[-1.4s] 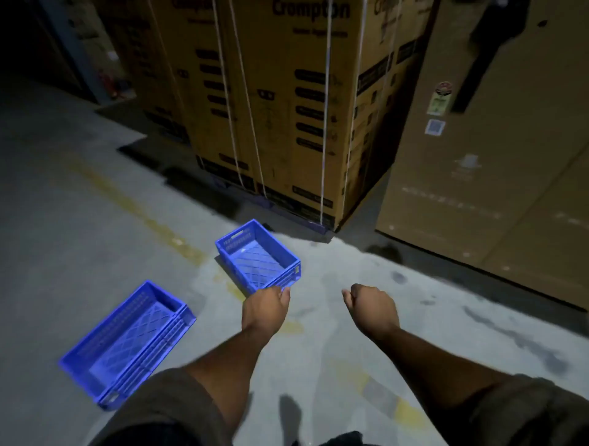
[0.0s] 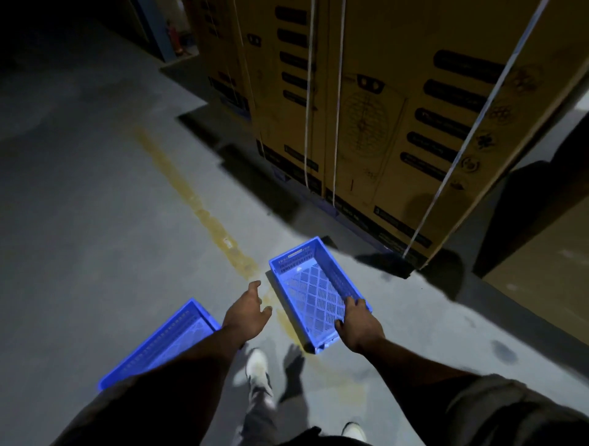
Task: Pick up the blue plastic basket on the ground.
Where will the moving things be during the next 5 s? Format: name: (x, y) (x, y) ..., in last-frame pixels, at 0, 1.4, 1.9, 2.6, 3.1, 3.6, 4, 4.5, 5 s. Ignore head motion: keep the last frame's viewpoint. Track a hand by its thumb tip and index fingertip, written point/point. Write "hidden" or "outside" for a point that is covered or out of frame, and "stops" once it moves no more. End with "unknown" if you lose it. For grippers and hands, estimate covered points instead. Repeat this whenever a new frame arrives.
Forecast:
blue plastic basket: (316, 292) (316, 292) (316, 292) (317, 289) (321, 286) (358, 264) (386, 267) (450, 298) (540, 358)
left hand: (270, 306)/(258, 282) (282, 229)/(283, 222) (294, 244)/(296, 235) (291, 264)/(289, 259) (298, 252)/(300, 249) (328, 214)/(330, 209) (362, 199)/(361, 193) (431, 225)/(429, 218) (518, 269)/(512, 258)
right hand: (338, 320)/(347, 303) (311, 266)/(327, 271) (315, 277)/(325, 283) (323, 315)/(335, 321) (337, 316)/(345, 323) (387, 304)/(400, 316) (440, 325)/(457, 343) (537, 387)/(550, 403) outside

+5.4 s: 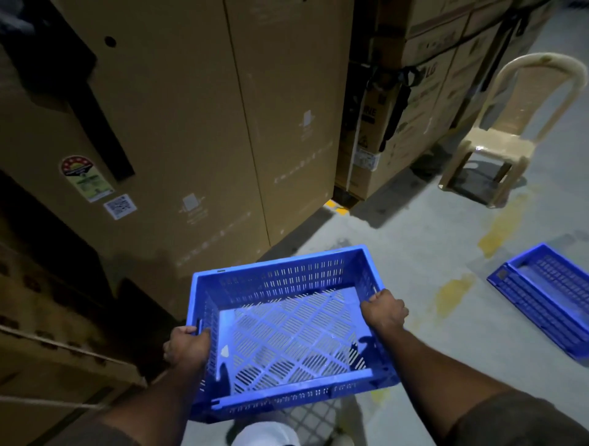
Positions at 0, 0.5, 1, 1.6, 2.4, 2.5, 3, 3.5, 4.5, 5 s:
blue plastic basket: (287, 333) (323, 273) (330, 247) (324, 276) (308, 273) stops
left hand: (207, 331)/(196, 332) (257, 277)/(248, 280) (279, 265)/(273, 268) (296, 305)/(294, 307) (315, 292)/(304, 292) (320, 293)/(311, 293) (319, 299)/(308, 297) (316, 294)/(310, 295) (330, 243)/(307, 252) (342, 236)/(306, 253)
right hand: (370, 306)/(374, 302) (380, 245)/(383, 246) (370, 226)/(373, 226) (349, 258)/(352, 255) (332, 274)/(333, 271) (336, 284)/(335, 282) (331, 280)/(333, 280) (331, 281)/(332, 280) (332, 249)/(329, 241) (346, 237)/(335, 228)

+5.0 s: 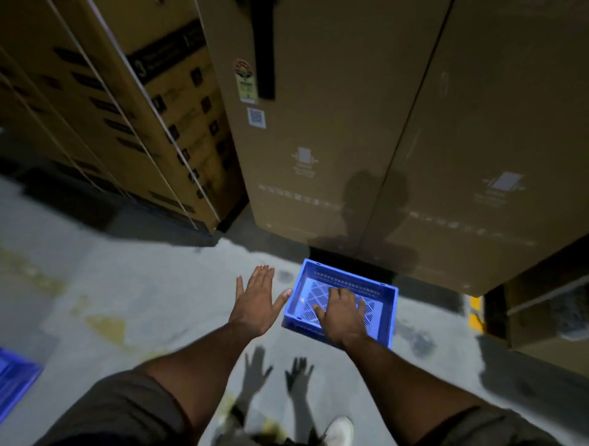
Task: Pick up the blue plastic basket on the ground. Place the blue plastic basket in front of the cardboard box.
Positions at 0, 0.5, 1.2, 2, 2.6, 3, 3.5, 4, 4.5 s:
left hand: (287, 289)/(270, 266) (184, 288)/(178, 263) outside outside outside outside outside outside outside
right hand: (316, 303)/(331, 289) (232, 298)/(249, 281) (61, 314)/(80, 292) outside outside outside outside outside outside

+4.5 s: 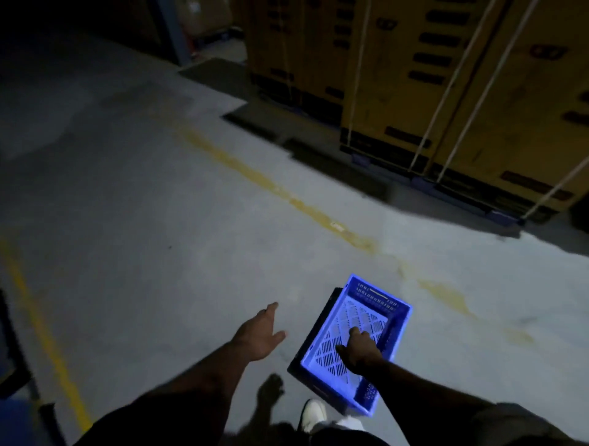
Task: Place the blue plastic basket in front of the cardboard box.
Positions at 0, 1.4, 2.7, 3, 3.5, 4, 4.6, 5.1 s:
blue plastic basket: (357, 342) (357, 342) (368, 344) (390, 344) (421, 333) (487, 345) outside outside
left hand: (287, 332)/(275, 301) (372, 304)/(379, 299) (386, 294)/(395, 286) (409, 273)/(422, 258) (437, 231)/(442, 216) (499, 241)/(503, 228) outside outside
right hand: (338, 345)/(355, 334) (345, 349)/(343, 364) (353, 386)/(354, 414) (384, 400)/(385, 441) (428, 420)/outside outside outside outside

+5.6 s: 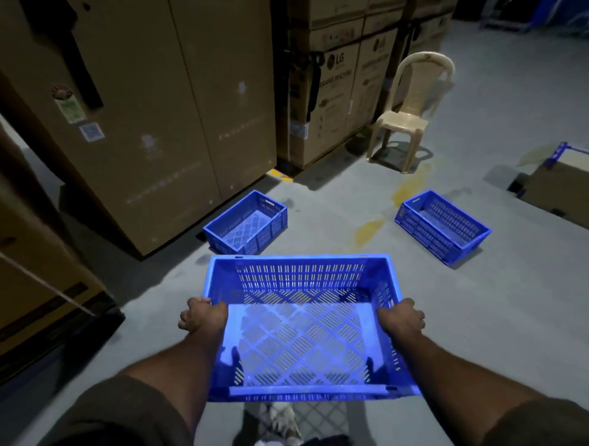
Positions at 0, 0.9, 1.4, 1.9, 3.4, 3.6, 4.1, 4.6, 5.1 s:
blue plastic basket: (306, 328) (283, 212) (262, 193) (245, 203) (230, 208) (225, 211) stops
left hand: (220, 305)/(210, 302) (230, 213)/(220, 215) (214, 197)/(207, 198) (209, 206)/(205, 207) (247, 220)/(242, 223) (239, 227)/(235, 227) (237, 230)/(233, 229) (250, 217)/(245, 221) (244, 225)/(238, 226)
right hand: (382, 314)/(404, 312) (324, 197)/(335, 194) (294, 180)/(304, 178) (274, 199)/(281, 197) (258, 210)/(258, 208) (252, 213)/(252, 212) stops

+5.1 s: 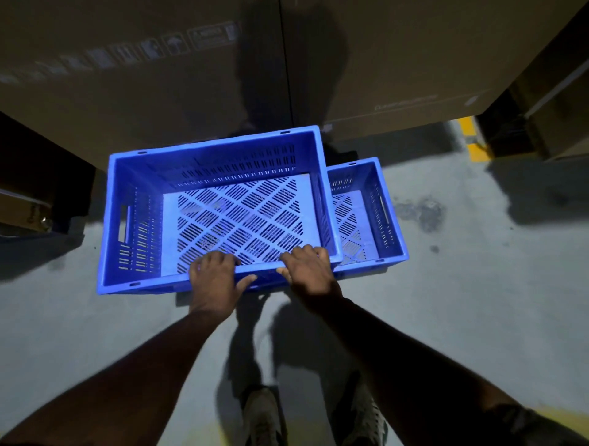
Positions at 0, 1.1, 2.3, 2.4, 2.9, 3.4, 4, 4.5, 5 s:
blue plastic basket: (221, 213) (274, 213) (313, 208) (314, 210) (310, 215) (312, 213) (301, 219) stops
left hand: (251, 279)/(235, 272) (287, 277)/(278, 272) (277, 283)/(258, 260) (281, 289)/(260, 259) (289, 324)/(273, 270) (288, 331)/(269, 268) unknown
right hand: (279, 268)/(285, 262) (339, 267)/(346, 267) (378, 265)/(389, 239) (376, 267)/(389, 240) (347, 302)/(355, 259) (343, 307)/(358, 255) unknown

